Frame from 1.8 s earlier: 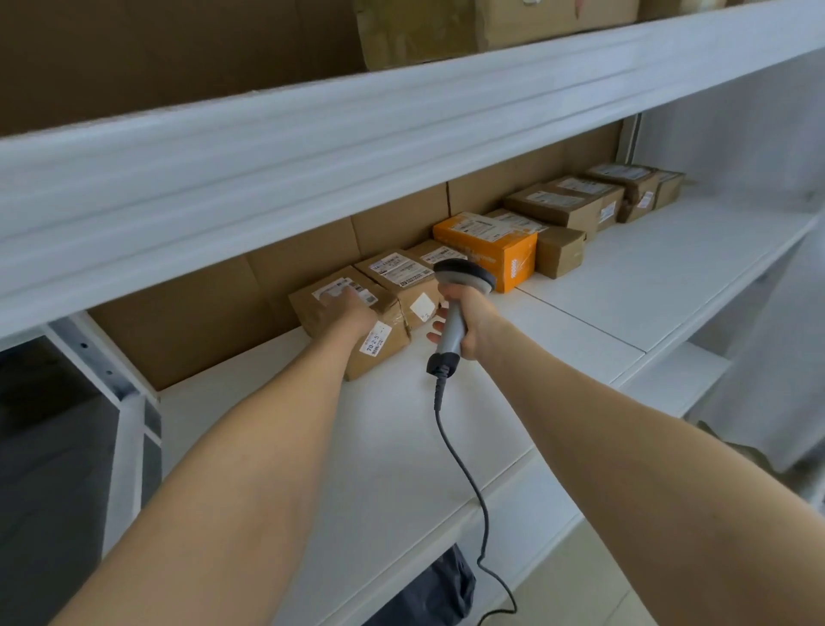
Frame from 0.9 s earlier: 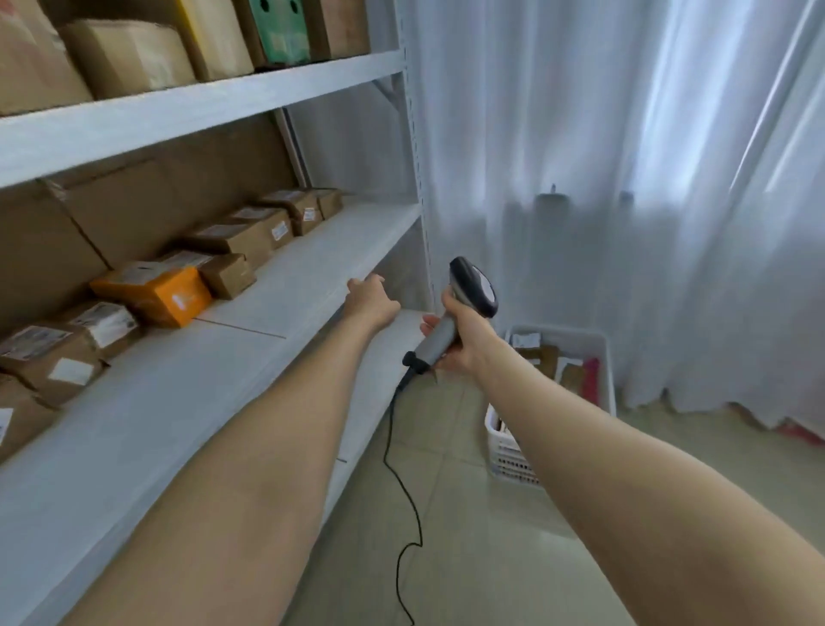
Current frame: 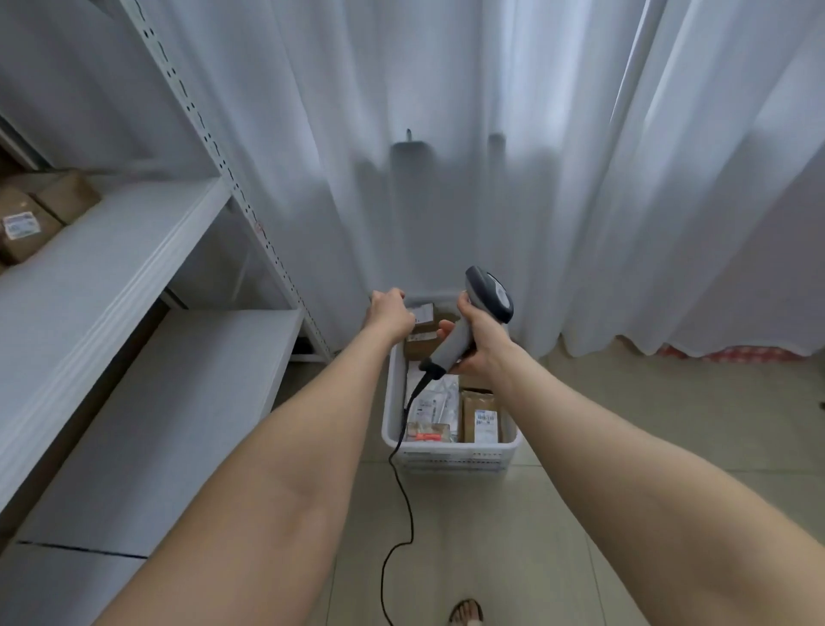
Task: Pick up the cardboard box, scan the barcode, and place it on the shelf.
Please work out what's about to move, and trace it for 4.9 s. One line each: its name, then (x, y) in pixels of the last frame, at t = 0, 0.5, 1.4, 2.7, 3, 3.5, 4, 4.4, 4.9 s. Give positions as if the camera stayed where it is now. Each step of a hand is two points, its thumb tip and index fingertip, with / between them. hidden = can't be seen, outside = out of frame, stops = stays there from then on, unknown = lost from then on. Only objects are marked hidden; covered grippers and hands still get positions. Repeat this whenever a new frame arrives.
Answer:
gray corded barcode scanner: (468, 325) (493, 310) (464, 388) (461, 305) (468, 256) (470, 182) (500, 152) (508, 148) (469, 141)
cardboard box with red and white tape: (428, 432) (428, 432) (428, 432) (430, 300) (432, 248) (440, 157) (459, 124) (467, 119) (411, 160)
left hand: (404, 312)/(398, 294) (441, 301)/(435, 291) (429, 396)/(421, 394) (420, 297)/(408, 309) (424, 251)/(403, 258) (447, 185)/(414, 154) (431, 133)/(421, 141) (454, 121)/(429, 134) (373, 142)/(368, 162)
right hand: (454, 297)/(450, 318) (477, 289)/(476, 306) (452, 380)/(457, 390) (449, 300)/(453, 305) (453, 250)/(458, 257) (451, 157)/(448, 177) (482, 157)/(483, 150) (488, 154)/(491, 145) (447, 116)/(442, 143)

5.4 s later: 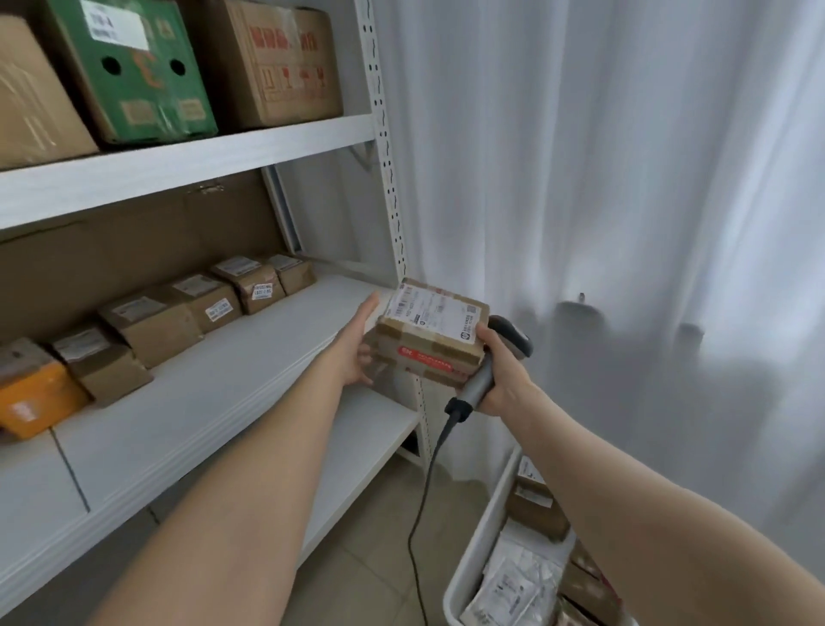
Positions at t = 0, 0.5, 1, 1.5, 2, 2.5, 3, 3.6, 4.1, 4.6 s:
gray corded barcode scanner: (491, 363) (425, 373) (373, 381) (380, 406) (390, 455) (399, 465) (315, 460) (196, 459) outside outside
cardboard box with red and white tape: (428, 333) (340, 336) (319, 379) (314, 408) (313, 450) (313, 464) (255, 459) (81, 453) outside outside
left hand: (382, 295)/(393, 328) (350, 335)/(337, 330) (323, 377)/(309, 349) (316, 401)/(302, 370) (311, 435)/(298, 396) (310, 444)/(297, 405) (262, 440)/(257, 405) (95, 431)/(114, 431) outside outside
right hand: (466, 329)/(457, 345) (400, 343)/(413, 353) (349, 378)/(350, 382) (353, 401)/(354, 405) (358, 444)/(357, 451) (361, 452)/(364, 463) (286, 446)/(282, 458) (154, 441)/(180, 444) outside outside

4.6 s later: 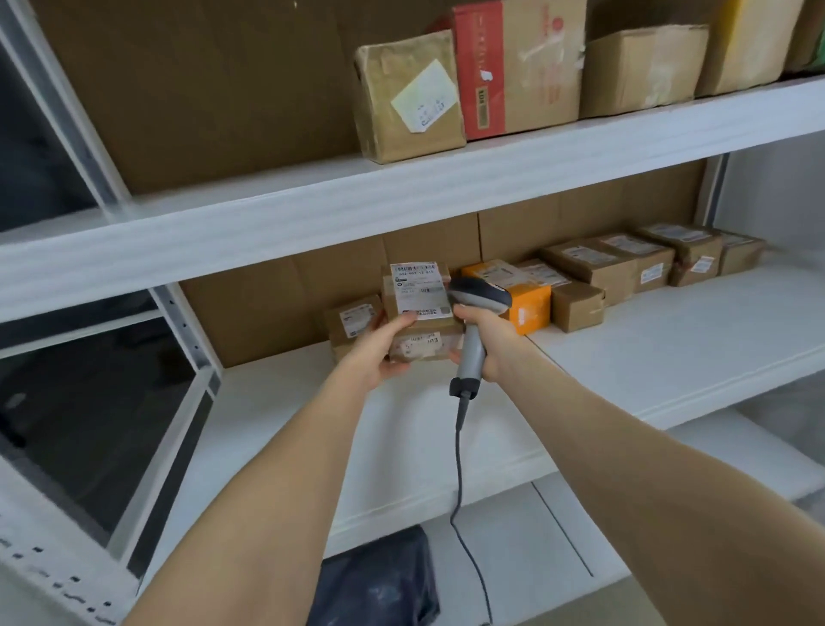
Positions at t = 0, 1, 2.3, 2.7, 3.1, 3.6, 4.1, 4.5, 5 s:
gray corded barcode scanner: (474, 330) (385, 330) outside outside outside outside outside outside outside
cardboard box with red and white tape: (420, 311) (305, 350) hidden hidden hidden hidden hidden hidden hidden
left hand: (419, 318)/(403, 314) (286, 346)/(292, 354) (812, 473)/(787, 452) outside outside outside outside outside outside
right hand: (447, 313)/(454, 319) (369, 318)/(374, 326) outside outside outside outside outside outside outside

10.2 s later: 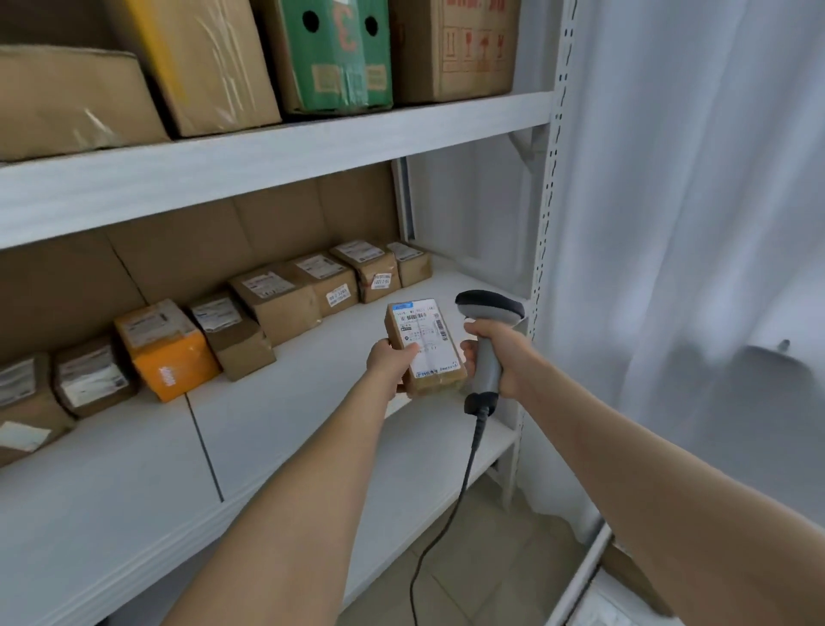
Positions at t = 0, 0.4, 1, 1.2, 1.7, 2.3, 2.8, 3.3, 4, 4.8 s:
gray corded barcode scanner: (489, 343) (478, 310) (484, 279) (491, 280) (494, 285) (644, 385) (804, 613) (727, 612) (711, 623) (776, 515)
flat cardboard box with blue-marked label: (425, 345) (419, 309) (441, 288) (443, 292) (444, 287) (434, 278) stops
small cardboard box with orange-marked white label: (643, 529) (643, 529) (643, 529) (643, 529) (643, 529) (643, 529) (643, 529) (643, 529) (654, 561) (723, 466)
left hand: (414, 348)/(409, 346) (420, 303)/(407, 308) (449, 284)/(437, 286) (451, 284)/(441, 288) (449, 280)/(444, 287) (588, 347)/(586, 345) (707, 542)/(692, 529) (665, 576)/(654, 531) (656, 579)/(664, 538) (708, 464)/(728, 430)
right hand: (461, 334)/(460, 338) (451, 297)/(452, 303) (465, 267)/(470, 274) (474, 268)/(481, 275) (477, 271)/(484, 281) (628, 364)/(624, 370) (779, 582)/(779, 592) (714, 585)/(707, 592) (701, 597)/(699, 606) (751, 473)/(742, 489)

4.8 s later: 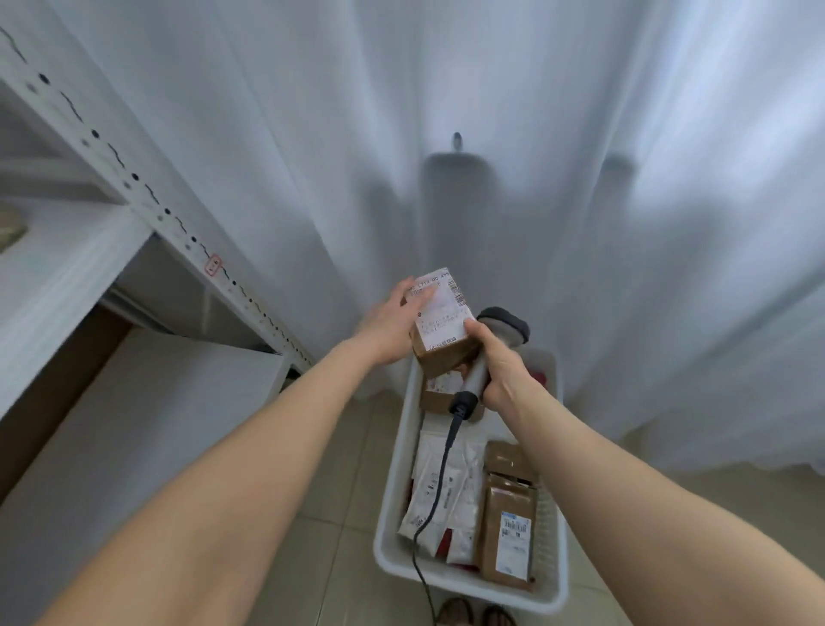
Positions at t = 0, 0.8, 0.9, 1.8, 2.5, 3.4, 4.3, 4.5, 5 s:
gray corded barcode scanner: (487, 355) (478, 291) (475, 286) (426, 292) (61, 268) outside outside outside outside
small cardboard box with orange-marked white label: (441, 320) (394, 271) (395, 272) (332, 276) (152, 270) outside outside outside outside
left hand: (421, 332)/(432, 279) (387, 321)/(349, 272) (387, 324)/(349, 273) (321, 339)/(290, 290) (78, 340)/(49, 291) outside outside outside outside
right hand: (456, 325)/(460, 338) (436, 271)/(438, 281) (430, 271)/(431, 281) (374, 289)/(383, 295) outside/(0, 281) outside outside outside outside

